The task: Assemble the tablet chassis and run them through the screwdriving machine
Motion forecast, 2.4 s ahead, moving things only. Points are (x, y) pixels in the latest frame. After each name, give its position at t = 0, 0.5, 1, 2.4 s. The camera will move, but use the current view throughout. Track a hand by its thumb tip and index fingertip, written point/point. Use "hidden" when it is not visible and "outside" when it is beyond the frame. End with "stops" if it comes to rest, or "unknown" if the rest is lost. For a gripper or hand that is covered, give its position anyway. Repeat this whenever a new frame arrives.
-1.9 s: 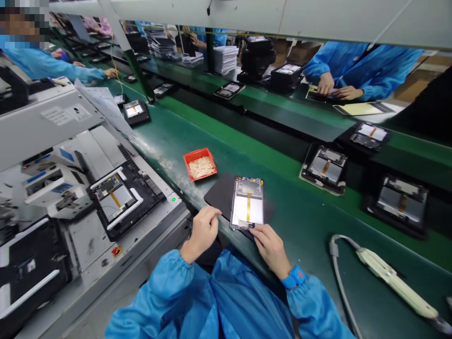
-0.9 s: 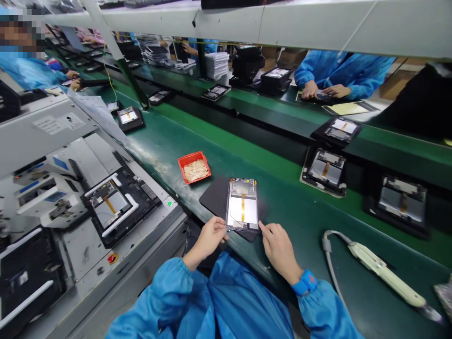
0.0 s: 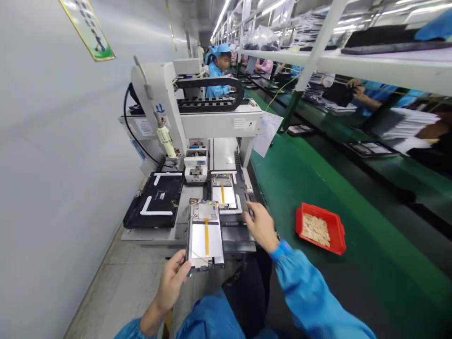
open tablet chassis with orange ribbon: (206, 235) (194, 231) (206, 213) (226, 196)
open tablet chassis with orange ribbon: (223, 191) (225, 187) (238, 159) hidden
left hand: (193, 260)/(196, 259) (182, 250)/(184, 250) (191, 228)/(194, 231) (257, 252)/(265, 244)
right hand: (249, 213)/(246, 204) (212, 186)/(215, 175) (238, 169)/(238, 165) unknown

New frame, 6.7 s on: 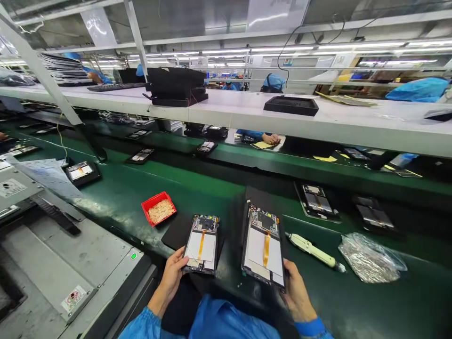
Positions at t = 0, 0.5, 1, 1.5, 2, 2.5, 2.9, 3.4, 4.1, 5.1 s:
open tablet chassis with orange ribbon: (202, 244) (187, 244) (191, 238) (191, 238) (191, 238) (191, 238) (199, 212) (224, 177) stops
open tablet chassis with orange ribbon: hidden (256, 252) (256, 250) (303, 246) (261, 235) (257, 231) (257, 231) (258, 235) (261, 230) (261, 230)
stack of tablet chassis and foam pads: (263, 243) (257, 234) stops
black foam pad: hidden (260, 208) (260, 208) (257, 236) (205, 180) (215, 178) stops
small black component with wire: hidden hidden hidden hidden hidden hidden hidden hidden (235, 245) (250, 243)
left hand: (190, 256)/(190, 247) (176, 261)/(174, 251) (217, 257)/(216, 253) (233, 240)/(229, 244) (210, 196)/(208, 194) (173, 244)/(172, 247) (185, 223)/(184, 227) (221, 205)/(220, 204) (246, 237)/(241, 239) (244, 248)/(250, 247)
right hand: (281, 259)/(276, 260) (281, 262)/(285, 254) (274, 277)/(283, 270) (323, 282)/(322, 266) (279, 258)/(282, 251) (208, 247)/(209, 241) (236, 240)/(235, 232) (276, 252)/(279, 248) (242, 251)/(239, 248) (247, 246)/(249, 250)

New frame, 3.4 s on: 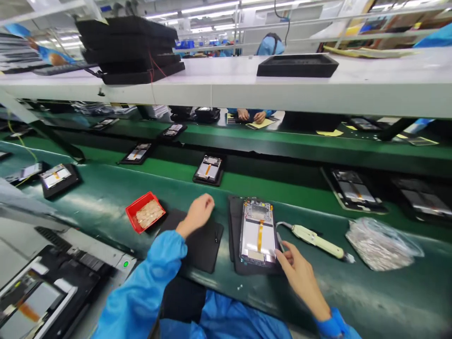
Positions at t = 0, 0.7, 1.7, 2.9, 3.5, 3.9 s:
small black component with wire: hidden (231, 252) (248, 249) (241, 256) (270, 264) (262, 261)
left hand: (213, 203)/(212, 201) (243, 240)/(238, 241) (240, 256)/(247, 253) (199, 233)/(203, 237) (151, 208)/(148, 212) (191, 241)/(195, 238)
right hand: (278, 250)/(281, 243) (238, 260)/(234, 255) (244, 253)/(247, 256) (241, 259)/(246, 265) (281, 271)/(274, 267) (268, 270)/(259, 266)

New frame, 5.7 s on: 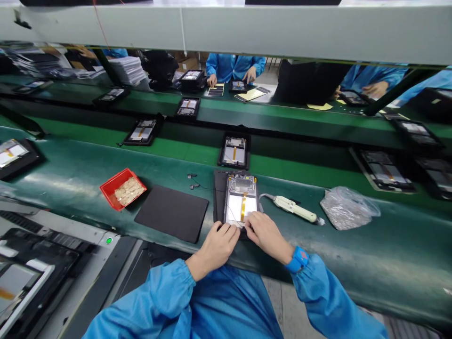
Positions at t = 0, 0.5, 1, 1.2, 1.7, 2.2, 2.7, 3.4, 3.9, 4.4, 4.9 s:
open tablet chassis with orange ribbon: (11, 287) (11, 287) (11, 287) (11, 287) (11, 287) (11, 287) outside (26, 209) (76, 185) (176, 194) (178, 217)
open tablet chassis with orange ribbon: (242, 200) (242, 201) (244, 204) (246, 206) (198, 206) hidden hidden outside outside outside outside
left hand: (234, 240)/(239, 229) (233, 240)/(240, 230) (223, 221)/(224, 212) (232, 216)/(229, 214) (198, 224)/(199, 218) outside outside outside (27, 306)/(40, 278) (113, 247)/(119, 236) (168, 226)/(163, 215)
right hand: (248, 225)/(248, 229) (245, 222)/(250, 221) (258, 212)/(259, 208) (256, 210)/(257, 207) (216, 224)/(222, 196) (10, 268)/(7, 264) outside outside (45, 181)/(51, 157) (171, 188)/(168, 168) (220, 203)/(215, 197)

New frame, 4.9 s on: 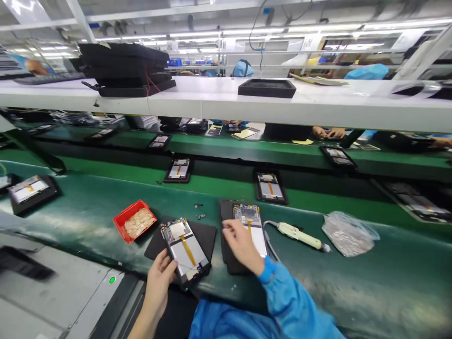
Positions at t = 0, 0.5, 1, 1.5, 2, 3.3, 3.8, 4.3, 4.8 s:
open tablet chassis with orange ribbon: (185, 250) (171, 256) (186, 250) (185, 248) (173, 242) (205, 237) (160, 240) stops
open tablet chassis on black foam pad: (251, 228) (245, 233) (248, 233) (255, 185) (224, 161) (240, 186) stops
small black component with wire: hidden hidden hidden hidden hidden hidden (163, 264) (171, 252) (169, 258)
left hand: (177, 257)/(170, 247) (160, 267)/(157, 256) (175, 260)/(171, 248) (173, 258)/(169, 246) (163, 252)/(160, 241) (176, 267)/(182, 257) (164, 248)/(172, 243) (168, 260)/(176, 259) (164, 262)/(173, 262)
right hand: (227, 232)/(222, 226) (240, 214)/(245, 209) (251, 227)/(257, 227) (259, 176)/(264, 177) (222, 148)/(223, 149) (209, 226)/(210, 223) (167, 267)/(163, 267) (169, 257)/(175, 260) (171, 258)/(175, 262)

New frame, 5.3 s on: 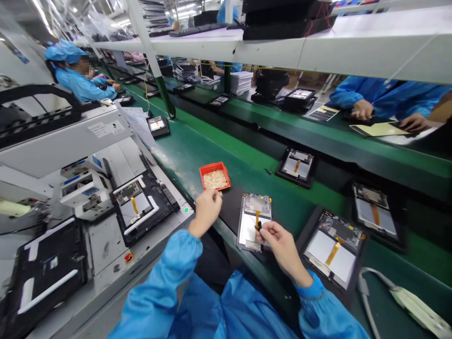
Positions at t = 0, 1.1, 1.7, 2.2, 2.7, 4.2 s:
open tablet chassis with orange ribbon: (255, 221) (255, 219) (257, 223) (242, 218) (79, 265) (134, 202)
open tablet chassis with orange ribbon: (133, 204) (133, 204) (133, 204) (133, 204) (124, 194) (281, 201)
small black component with wire: (258, 227) (257, 247) hidden hidden hidden hidden
left hand: (216, 195)/(219, 198) (244, 259)/(252, 248) (235, 249)/(242, 240) (227, 237)/(229, 238) (71, 297)/(81, 289) (184, 222)/(189, 214)
right hand: (259, 228)/(260, 231) (262, 257)/(256, 252) (279, 255)/(273, 241) (262, 245)/(263, 236) (111, 205)/(110, 192) (281, 183)/(285, 172)

